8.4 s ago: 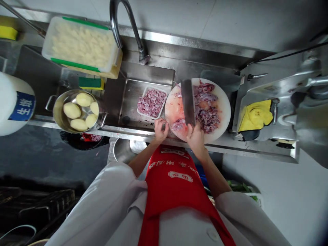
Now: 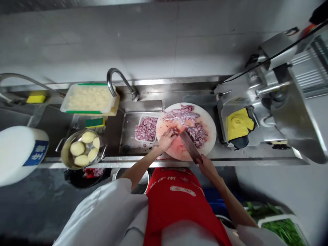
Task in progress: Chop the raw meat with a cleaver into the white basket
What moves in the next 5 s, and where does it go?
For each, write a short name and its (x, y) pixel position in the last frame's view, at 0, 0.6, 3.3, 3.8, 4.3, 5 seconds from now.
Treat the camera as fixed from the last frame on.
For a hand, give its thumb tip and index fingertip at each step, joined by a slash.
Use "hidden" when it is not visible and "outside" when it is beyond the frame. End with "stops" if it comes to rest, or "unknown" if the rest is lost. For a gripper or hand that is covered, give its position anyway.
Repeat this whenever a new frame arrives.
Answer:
steel cleaver: (190, 146) (184, 133) (185, 139) (185, 138) (185, 138) (175, 133)
small portion of raw meat: (177, 128) (174, 137) (173, 143) stops
left hand: (174, 140)/(177, 138) (171, 146)/(172, 147) unknown
right hand: (199, 160)/(199, 160) (192, 147)/(193, 145) (189, 150)/(192, 148) (187, 150)/(191, 149) (185, 148)/(191, 146) (184, 144)/(186, 144)

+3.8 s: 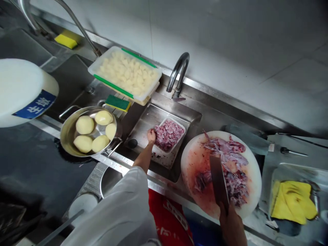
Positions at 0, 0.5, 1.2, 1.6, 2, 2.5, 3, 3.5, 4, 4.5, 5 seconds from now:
steel cleaver: (219, 181) (220, 182) (213, 172) (215, 167) (216, 168) (199, 173) (251, 198) (228, 197) (228, 193) (236, 174) (212, 185)
small portion of raw meat: (203, 180) (203, 180) (202, 179) (203, 182) (201, 183) (195, 188) (211, 181) (207, 181) (210, 189) (209, 189) (207, 196)
right hand: (221, 203)/(222, 201) (220, 202)/(223, 197) (224, 198)/(223, 195) (224, 194)/(222, 189) (219, 198)/(219, 193) (207, 198)/(208, 195) (251, 226)/(246, 220) (233, 227)/(230, 224) (230, 221)/(228, 217) (230, 211)/(228, 206) (216, 207)/(214, 204)

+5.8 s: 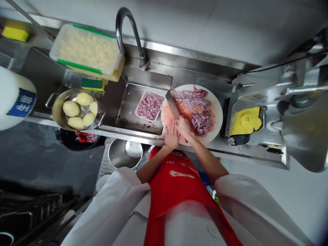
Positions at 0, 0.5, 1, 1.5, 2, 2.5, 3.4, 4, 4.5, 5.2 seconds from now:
steel cleaver: (172, 106) (194, 132) (166, 113) (187, 135) (193, 123) (194, 117) (188, 106) (190, 101) (185, 105) (189, 126)
small portion of raw meat: (176, 128) (182, 128) (150, 104) hidden hidden hidden hidden hidden hidden hidden
long piece of raw meat: (195, 102) (195, 102) (195, 102) (196, 100) (187, 83) (182, 121) (180, 121) (180, 122) (180, 123) (179, 125)
left hand: (178, 133)/(177, 124) (185, 126)/(182, 117) (151, 100)/(149, 97) (204, 100)/(204, 101) (181, 88)/(182, 85) (179, 126)/(180, 122) (180, 125)/(181, 123) (179, 125)/(178, 122) (178, 127)/(177, 124) (176, 127)/(177, 123)
right hand: (177, 122)/(179, 121) (195, 143)/(194, 143) (169, 128)/(168, 130) (189, 150)/(188, 149) (195, 137)/(194, 137) (196, 132)/(196, 131) (190, 122)/(190, 122) (189, 120)/(190, 121) (187, 121)/(190, 121) (191, 141)/(192, 140)

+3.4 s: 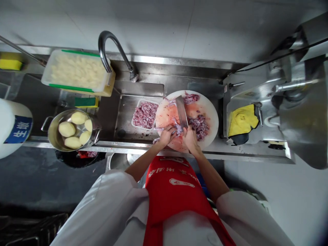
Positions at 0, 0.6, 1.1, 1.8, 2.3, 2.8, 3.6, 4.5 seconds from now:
steel cleaver: (181, 113) (183, 108) (179, 112) (185, 133) (187, 140) (181, 120) (170, 127) (183, 111)
long piece of raw meat: (176, 128) (175, 129) (176, 130) (176, 132) (176, 133) (174, 133) (125, 116) (163, 131)
left hand: (176, 132)/(177, 130) (175, 132)/(174, 129) (175, 134)/(173, 132) (173, 134)/(173, 130) (172, 134)/(174, 129) (169, 135)/(169, 131) (131, 120)/(120, 113) (156, 143)/(155, 138)
right hand: (185, 128)/(186, 128) (184, 126)/(185, 127) (183, 128)/(186, 126) (189, 148)/(190, 147) (189, 150)/(190, 150) (185, 135)/(189, 134) (177, 142)/(178, 139) (187, 132)/(190, 130)

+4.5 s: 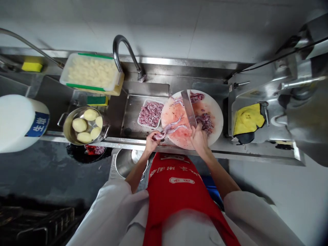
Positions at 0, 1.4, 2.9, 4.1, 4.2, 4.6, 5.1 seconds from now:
steel cleaver: (188, 109) (196, 125) hidden (179, 122) (176, 120) (180, 125) (178, 119)
long piece of raw meat: (168, 129) (174, 129) (177, 117) (171, 127) (172, 128) (170, 126) (170, 129)
left hand: (162, 139)/(161, 135) (169, 133)/(169, 130) (176, 124)/(172, 116) (166, 131)/(167, 131) stops
right hand: (192, 128)/(195, 127) (200, 139)/(201, 137) unknown

